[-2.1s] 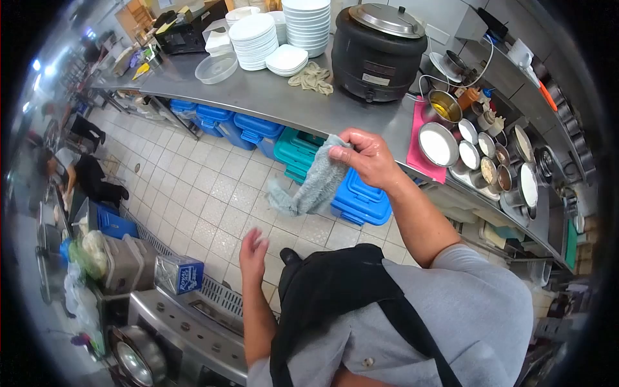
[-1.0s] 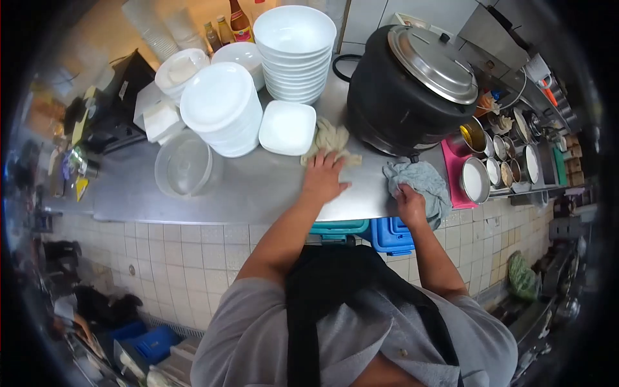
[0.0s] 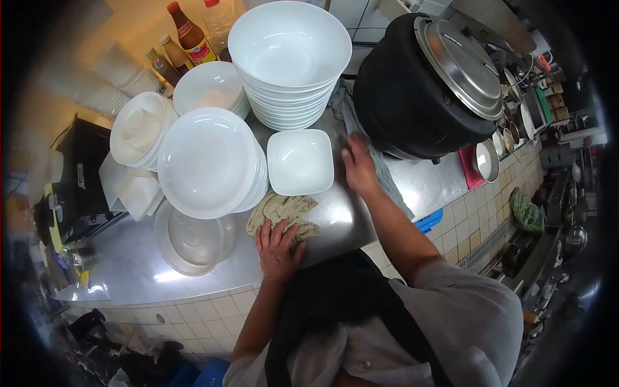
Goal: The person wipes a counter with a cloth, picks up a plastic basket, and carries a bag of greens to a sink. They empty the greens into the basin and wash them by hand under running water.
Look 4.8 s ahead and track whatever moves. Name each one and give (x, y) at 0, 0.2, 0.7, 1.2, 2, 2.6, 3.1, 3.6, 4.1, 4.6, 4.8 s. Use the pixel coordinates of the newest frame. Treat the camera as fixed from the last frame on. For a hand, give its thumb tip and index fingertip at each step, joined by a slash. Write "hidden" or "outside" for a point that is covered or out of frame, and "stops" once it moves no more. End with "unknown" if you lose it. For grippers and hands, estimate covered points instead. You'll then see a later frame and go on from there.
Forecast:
gray-blue cloth: (372, 160) (347, 112) (371, 152) (366, 144) (366, 144) hidden hidden hidden hidden hidden hidden
left hand: (302, 244)/(297, 226) (303, 243)/(298, 226) (302, 241)/(298, 226) (301, 238)/(294, 223) (389, 237)/(395, 233) (483, 191)/(479, 187) (477, 198)/(477, 195) (497, 176)/(494, 173) (529, 175)/(525, 172) (518, 165)/(517, 163) (528, 150)/(526, 148)
right hand: (345, 151)/(349, 135) (335, 132)/(336, 115) (391, 195)/(400, 179) (418, 243)/(421, 235) (471, 298)/(469, 297) (457, 300)/(453, 300) (490, 277)/(487, 278) (513, 244)/(511, 246) (507, 248)/(504, 248) (541, 208)/(540, 210) (539, 204)/(538, 205)

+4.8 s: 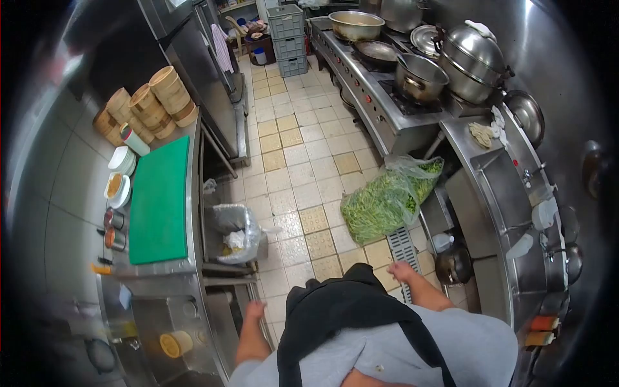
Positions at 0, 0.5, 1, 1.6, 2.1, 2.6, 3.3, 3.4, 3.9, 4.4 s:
left hand: (266, 305)/(262, 303) (253, 228)/(251, 229) (241, 209)/(239, 210) (239, 118)/(239, 117) (238, 107)/(236, 109) outside outside outside (272, 5)/(269, 8) (249, 49)/(248, 53)
right hand: (390, 275)/(391, 274) (394, 223)/(389, 221) (324, 128)/(328, 129) (334, 113)/(337, 117) (304, 58)/(307, 60) (306, 46)/(308, 48) (303, 19)/(306, 20) (305, 17)/(307, 18) (321, 25)/(323, 26) (321, 18)/(322, 19)

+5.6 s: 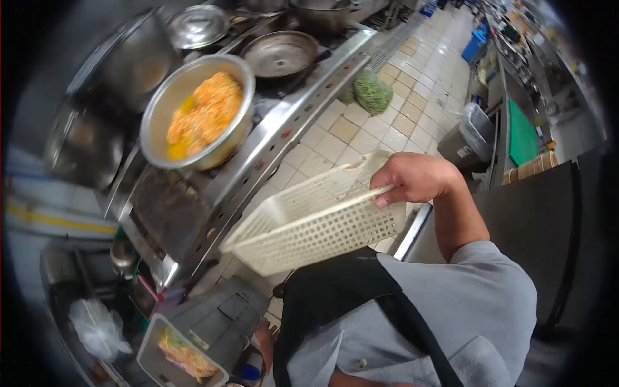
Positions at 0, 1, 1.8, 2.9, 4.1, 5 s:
cream plastic basket: (314, 221) (447, 101) (447, 66) (440, 47) (412, 23) (348, 25)
steel pot with ladle: (322, 12) (322, 12) (322, 12) (322, 12) (339, 10) (267, 51)
left hand: (277, 327)/(270, 322) (389, 82)/(384, 89) (424, 54)/(416, 58) (355, 3)/(347, 11) (373, 19)/(360, 19) (296, 59)/(291, 62)
right hand: (382, 208)/(382, 200) (471, 118)/(471, 120) (470, 67)/(469, 65) (456, 42)/(455, 42) (435, 13)/(434, 14) (381, 35)/(370, 30)

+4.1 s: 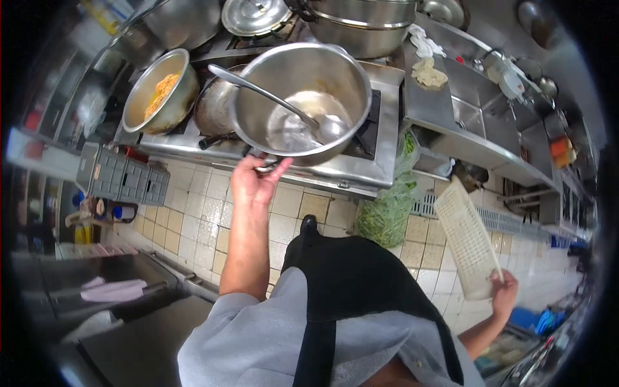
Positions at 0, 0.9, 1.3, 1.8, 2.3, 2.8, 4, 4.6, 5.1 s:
cream plastic basket: (467, 239) (354, 139) (339, 142) (332, 141) (325, 121) (369, 134) stops
steel pot with ladle: (300, 104) (227, 87) stops
left hand: (261, 161)/(264, 142) (199, 121)/(202, 119) (206, 122)/(204, 120) (278, 154)/(275, 143) (278, 133)/(268, 123) (332, 120)/(311, 101) (394, 328)/(387, 330) (392, 358)/(392, 359) (379, 360)/(380, 359)
right hand: (494, 277)/(492, 277) (297, 190)/(306, 169) (306, 174)/(312, 150) (403, 255)/(415, 242) (415, 324)/(417, 324) (417, 322)/(417, 321) (475, 208)/(473, 207) (471, 232)/(467, 226) (476, 248)/(473, 240)

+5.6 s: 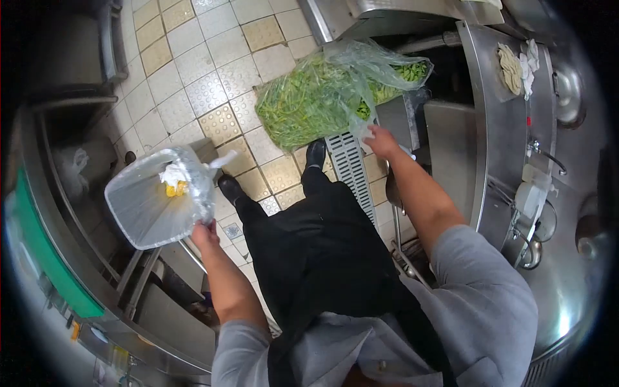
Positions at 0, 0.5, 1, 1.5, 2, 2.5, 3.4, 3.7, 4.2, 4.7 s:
gray trash bin with liner: (162, 195) (233, 140) (240, 131) (240, 150) stops
clear plastic bag of greens: (317, 102) (315, 100) (313, 104) (355, 133) (515, 309) (528, 223) (495, 158) (497, 156) (572, 212) (531, 236)
left hand: (197, 217)/(198, 217) (243, 209)/(236, 206) (232, 201)/(227, 201) (270, 223)/(247, 217) (329, 202)/(312, 192) (521, 213)/(508, 212) (512, 123)/(504, 104) (507, 117)/(495, 108) unknown
right hand: (363, 141)/(368, 128) (352, 89)/(367, 77) (355, 85)/(354, 88) (397, 143)/(399, 146) unknown

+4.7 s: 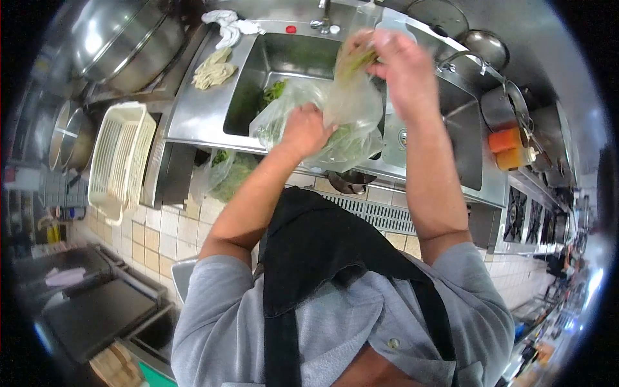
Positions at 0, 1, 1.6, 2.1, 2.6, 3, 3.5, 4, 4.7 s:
clear plastic bag of greens: (334, 116) (229, 292) (207, 295) (221, 288) hidden hidden hidden hidden hidden
pile of leafy greens: (279, 95) (279, 95) (279, 95) (279, 95) (279, 95) (313, 108) (310, 111) (308, 93) (310, 87)
left hand: (338, 132)/(325, 108) (226, 309)/(217, 292) (201, 306)/(198, 307) (207, 257)/(197, 258) (228, 141)/(221, 140) (267, 94)/(261, 109) (294, 112)/(292, 128) (288, 109)/(285, 113) (274, 116)/(264, 116)
right hand: (380, 40)/(367, 34) (243, 307)/(228, 295) (285, 267)/(279, 246) (381, 208)/(386, 193) (371, 127)/(377, 117) (356, 105)/(363, 119) (336, 133)/(337, 150) (332, 109)/(331, 113) (341, 105)/(345, 100)

